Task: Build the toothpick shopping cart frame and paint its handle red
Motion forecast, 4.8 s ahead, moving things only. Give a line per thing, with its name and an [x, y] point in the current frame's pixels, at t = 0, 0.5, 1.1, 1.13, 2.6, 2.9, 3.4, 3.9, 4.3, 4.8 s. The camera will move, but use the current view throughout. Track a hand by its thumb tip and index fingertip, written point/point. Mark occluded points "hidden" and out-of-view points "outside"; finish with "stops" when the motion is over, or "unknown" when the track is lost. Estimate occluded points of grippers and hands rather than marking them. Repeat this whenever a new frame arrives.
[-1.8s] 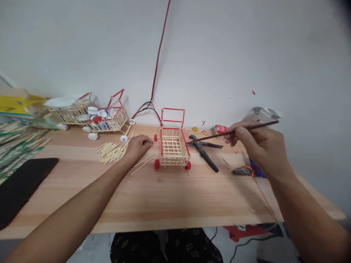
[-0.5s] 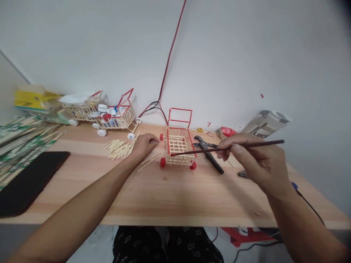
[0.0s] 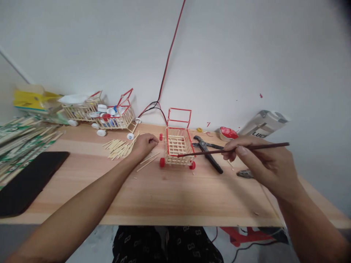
thin dark-handled paintbrush: [234, 150] [257, 152] [227, 149] [227, 149] [252, 151] [242, 150] [244, 147] [249, 150] [252, 152] [224, 146]
right hand: [235, 150]/[226, 151] [256, 151]/[247, 154] [237, 143]/[229, 147] [237, 143]/[229, 147] [261, 145]/[253, 151] [252, 143]/[244, 148] [252, 140]/[244, 145] [256, 143]/[249, 148] [261, 146]/[253, 151] [230, 140]/[224, 144]

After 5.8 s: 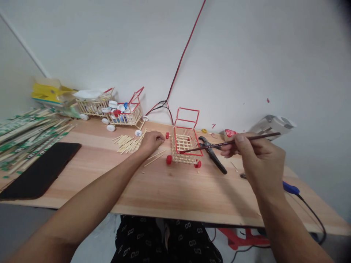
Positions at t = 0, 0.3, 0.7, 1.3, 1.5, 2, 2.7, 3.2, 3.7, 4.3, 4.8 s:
thin dark-handled paintbrush: [230, 143] [227, 143] [232, 143] [262, 149] [263, 146] [274, 132] [231, 127] [226, 127] [238, 124] [243, 117] [240, 117]
right hand: [236, 136]/[229, 141] [234, 136]/[227, 141] [236, 138]/[229, 142] [269, 144]/[261, 147] [271, 140]/[261, 144] [283, 129]/[276, 130] [233, 125]/[227, 127] [227, 125]/[221, 130] [241, 123]/[232, 129] [246, 117]/[237, 119] [243, 118]/[234, 119]

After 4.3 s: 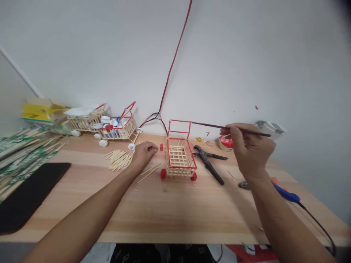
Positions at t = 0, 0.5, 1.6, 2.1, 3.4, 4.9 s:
thin dark-handled paintbrush: [231, 129] [228, 129] [226, 135] [207, 132] [204, 126] [258, 145]
right hand: [233, 129]/[225, 131] [231, 130]/[223, 131] [227, 134]/[220, 137] [210, 132]/[204, 132] [206, 124]/[200, 127] [264, 145]/[259, 144]

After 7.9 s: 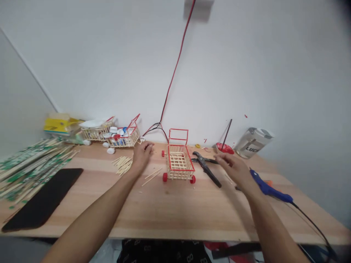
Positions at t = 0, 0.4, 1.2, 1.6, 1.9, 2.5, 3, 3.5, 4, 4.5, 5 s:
left hand: [152, 145]/[154, 145] [153, 161]/[155, 161] [138, 191]/[140, 193] [137, 192]/[137, 193] [142, 193]/[143, 193] [152, 169]/[156, 171] [149, 165]/[153, 164] [152, 168]/[155, 171] [144, 168]/[146, 170] [159, 179]/[161, 174] [167, 176]/[168, 174]
right hand: [217, 157]/[215, 157] [199, 178]/[197, 171] [192, 178]/[192, 177] [193, 179]/[193, 177] [195, 180]/[194, 175] [194, 181]/[193, 178] [195, 180]/[194, 177] [196, 180]/[195, 178] [197, 179]/[195, 177] [210, 168]/[205, 165] [195, 176]/[188, 175]

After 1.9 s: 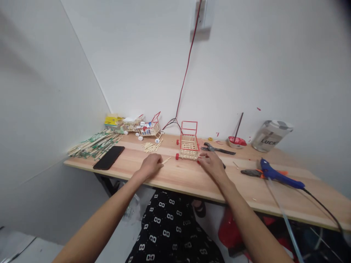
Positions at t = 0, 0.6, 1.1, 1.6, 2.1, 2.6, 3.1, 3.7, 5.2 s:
toothpick shopping cart with red wheels: [189, 147] [189, 146] [189, 145] [189, 145] [189, 145] [189, 145] [189, 144] [183, 140] [184, 135]
left hand: [161, 163]/[162, 163] [169, 151]/[172, 153] [166, 148]/[169, 148] [168, 150]/[170, 153] [163, 150]/[164, 151] [173, 156]/[175, 153] [179, 154]/[180, 153] [171, 144]/[172, 144] [175, 132]/[174, 131]
right hand: [200, 158]/[200, 156] [199, 160]/[200, 159] [201, 159]/[201, 158] [201, 159]/[201, 158] [201, 158]/[201, 158] [213, 150]/[211, 149] [200, 155]/[196, 156] [190, 152]/[186, 148] [196, 142]/[194, 144]

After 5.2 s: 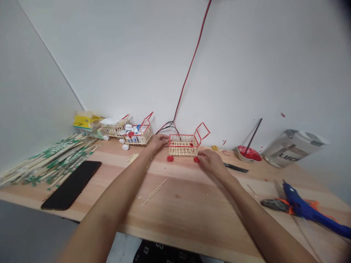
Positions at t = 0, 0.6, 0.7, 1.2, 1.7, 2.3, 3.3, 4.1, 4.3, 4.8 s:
toothpick shopping cart with red wheels: [183, 145] [192, 146] [192, 145] [193, 146] [193, 146] [201, 144] stops
black cutting pliers: [229, 167] [229, 167] [229, 167] [227, 173] [225, 175] [232, 185] stops
left hand: [172, 141]/[170, 139] [180, 143]/[181, 139] [181, 143]/[181, 140] [175, 151]/[177, 145] [176, 158]/[178, 153] [186, 157]/[185, 154] [173, 158]/[176, 153] [173, 161]/[173, 159] stops
right hand: [200, 156]/[196, 158] [207, 155]/[203, 158] [207, 156]/[204, 158] [230, 164]/[228, 163] [240, 174]/[237, 173] [248, 179]/[241, 179] [220, 150]/[220, 149] [221, 150]/[222, 150] [221, 152]/[223, 148] [225, 154]/[227, 152]

